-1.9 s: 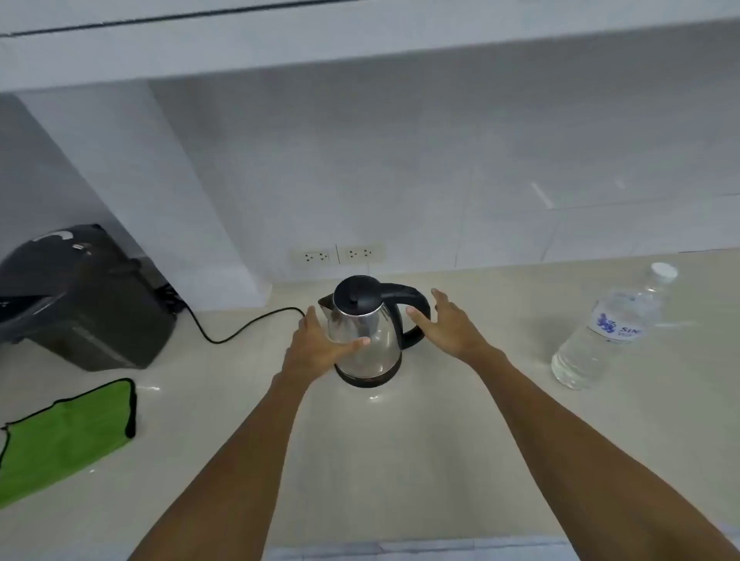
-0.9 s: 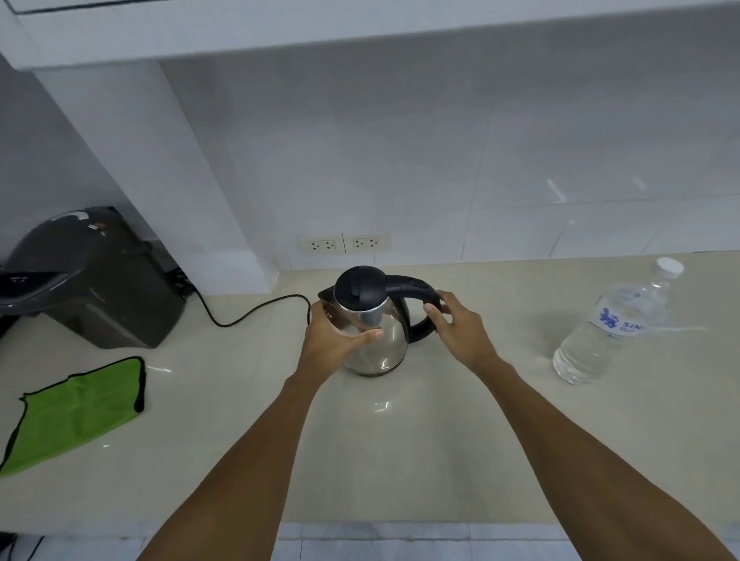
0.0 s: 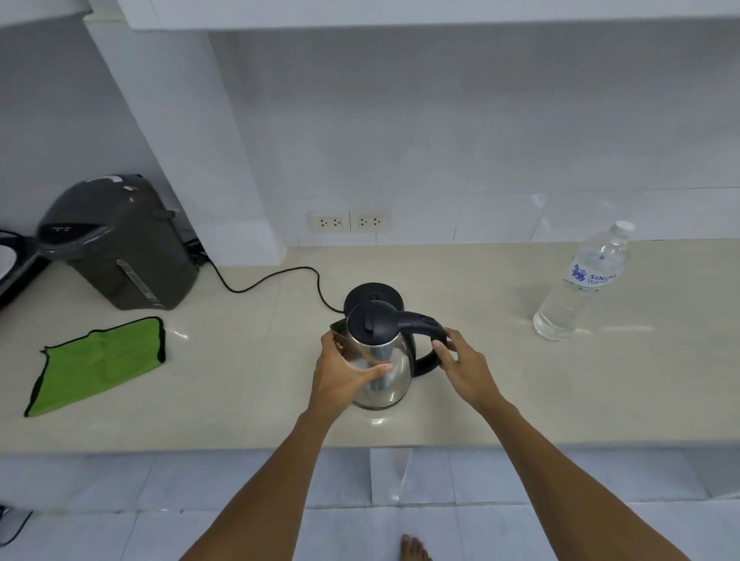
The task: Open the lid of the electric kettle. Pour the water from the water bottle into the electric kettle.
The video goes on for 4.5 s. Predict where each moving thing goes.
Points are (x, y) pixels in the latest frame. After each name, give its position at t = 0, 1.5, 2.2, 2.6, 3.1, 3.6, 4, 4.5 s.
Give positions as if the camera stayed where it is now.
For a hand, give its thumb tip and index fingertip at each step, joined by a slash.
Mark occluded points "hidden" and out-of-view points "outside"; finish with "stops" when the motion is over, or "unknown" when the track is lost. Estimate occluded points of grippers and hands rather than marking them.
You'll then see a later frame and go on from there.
left hand: (394, 369)/(348, 332) (392, 369)/(351, 335) (392, 369)/(351, 335) (391, 370)/(349, 335) (391, 371)/(349, 334) (391, 371)/(349, 335) (390, 372)/(345, 332) (425, 365)/(382, 310)
right hand: (436, 342)/(436, 331) (372, 318)/(389, 312) (384, 299)/(389, 299) (431, 294)/(413, 296) (444, 304)/(428, 319) (448, 310)/(432, 325) (449, 313)/(435, 327) (477, 345)/(492, 318)

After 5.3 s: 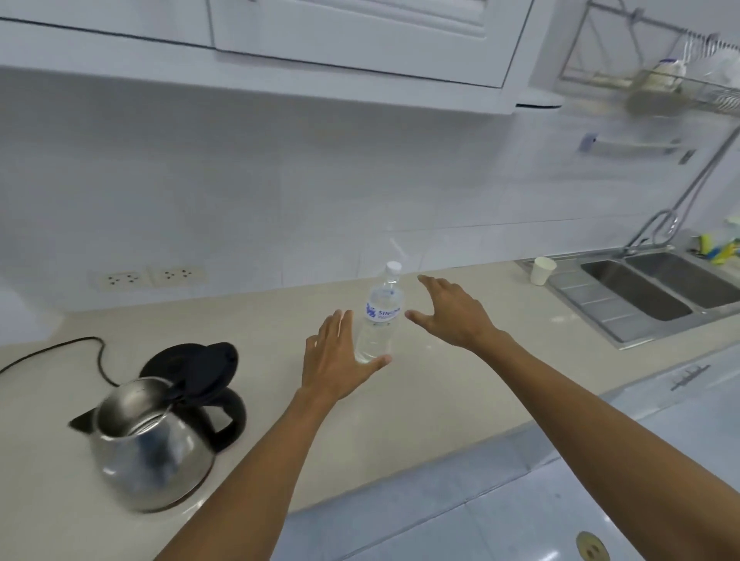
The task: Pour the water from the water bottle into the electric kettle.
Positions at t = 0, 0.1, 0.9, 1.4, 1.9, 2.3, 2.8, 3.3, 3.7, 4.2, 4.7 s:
clear plastic water bottle: (379, 318) (379, 318) (382, 319) (368, 343) (305, 425) (190, 497) outside outside outside outside outside
white bottle cap: (393, 267) (393, 267) (391, 267) (372, 285) (342, 315) (227, 378) (145, 377) (130, 397) (140, 403) (157, 412) (169, 416)
left hand: (391, 354)/(346, 308) (396, 346)/(351, 307) (402, 329)/(378, 319) (391, 354)/(370, 328) (338, 442)/(322, 393) (226, 526)/(216, 459) (23, 554)/(4, 487) outside outside outside outside
right hand: (407, 311)/(423, 273) (405, 299)/(419, 264) (385, 261)/(401, 264) (374, 270)/(391, 273) (329, 327)/(331, 327) (232, 392)/(213, 389) (136, 399)/(103, 399) (128, 409)/(103, 409) (137, 413)/(120, 414) (154, 416)/(138, 419) (167, 424)/(149, 426)

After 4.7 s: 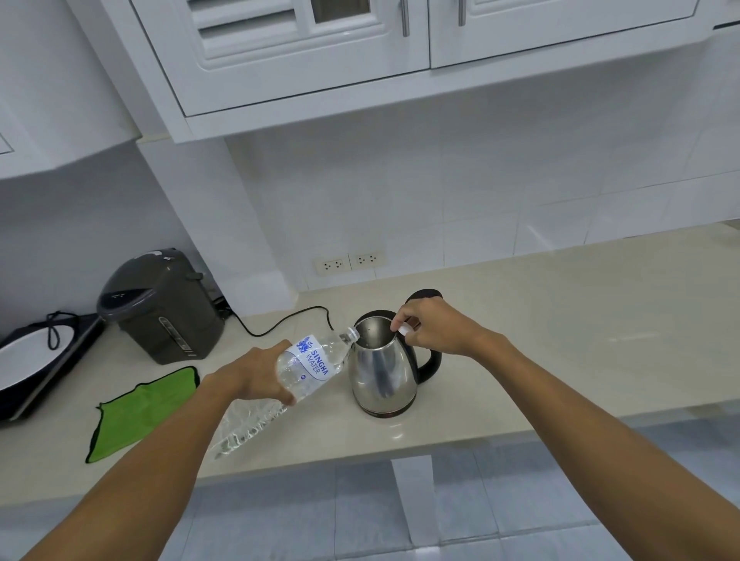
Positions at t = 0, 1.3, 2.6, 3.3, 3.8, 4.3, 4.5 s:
clear plastic water bottle: (288, 386) (288, 386) (325, 392) (337, 395) (348, 399) (370, 400) (405, 396)
white bottle cap: (405, 330) (405, 335) (360, 299) (363, 307) (374, 307) (378, 311) (410, 311)
left hand: (295, 403)/(294, 352) (297, 404)/(296, 353) (348, 404)/(331, 360) (358, 410)/(340, 364) (367, 413)/(348, 369) (394, 409)/(363, 367) (435, 407)/(396, 359)
right hand: (406, 333)/(395, 333) (406, 340)/(395, 338) (362, 302)/(362, 295) (369, 309)/(362, 303) (385, 304)/(388, 306) (349, 334)/(381, 326) (379, 355)/(388, 339)

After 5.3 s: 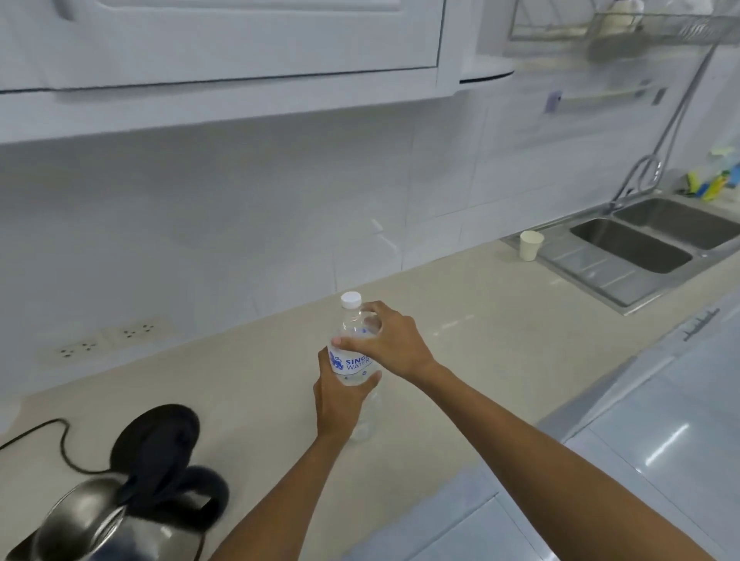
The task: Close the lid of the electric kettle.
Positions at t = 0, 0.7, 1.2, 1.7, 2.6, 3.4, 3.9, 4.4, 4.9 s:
steel electric kettle with black lid and handle: (121, 526) (121, 526) (121, 526) (121, 526) (121, 526) (139, 533) (141, 536) (141, 535) (144, 525)
clear plastic water bottle: (355, 368) (356, 319) stops
white bottle cap: (351, 300) (354, 265) stops
left hand: (380, 375)/(344, 352) (377, 326)/(348, 307) (368, 340)/(344, 323) (368, 414)/(321, 360) outside/(45, 545) outside/(42, 518) outside/(36, 522) outside/(38, 525) outside/(10, 520)
right hand: (335, 342)/(359, 307) (346, 294)/(356, 272) (354, 323)/(371, 306) (358, 383)/(374, 333) (160, 526)/(185, 424) (56, 539)/(33, 475) outside/(52, 496) outside/(49, 504) (123, 519)/(169, 450)

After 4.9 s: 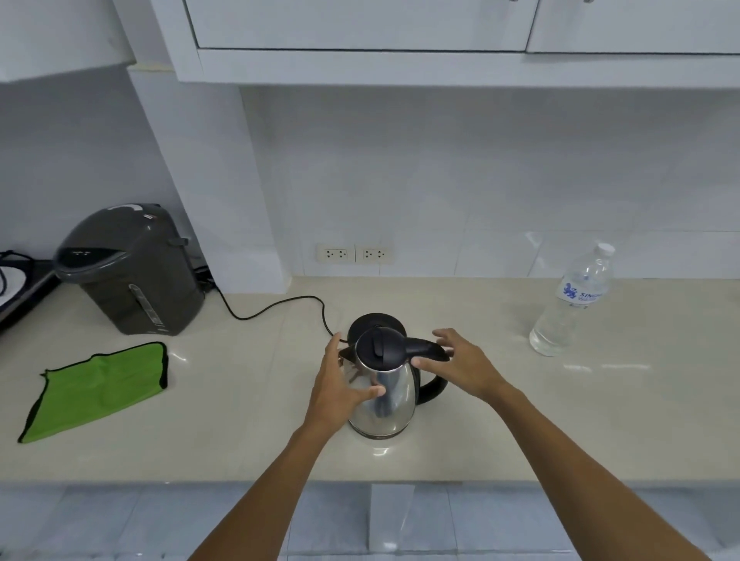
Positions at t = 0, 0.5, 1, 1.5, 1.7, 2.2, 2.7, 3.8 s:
steel electric kettle with black lid and handle: (382, 384) (382, 385) (386, 349) (385, 306) (382, 307) (378, 310) (377, 317) (378, 317)
left hand: (383, 393)/(340, 334) (383, 394)/(359, 359) (386, 351)/(365, 318) (389, 295)/(366, 272) (388, 295)/(369, 274) (386, 292)/(363, 273) (380, 305)/(360, 281) (379, 305)/(358, 278)
right hand: (414, 362)/(431, 335) (435, 367)/(436, 351) (440, 328)/(443, 315) (433, 279)/(436, 270) (430, 280)/(433, 272) (424, 284)/(426, 277) (426, 281)/(423, 283) (428, 277)/(424, 281)

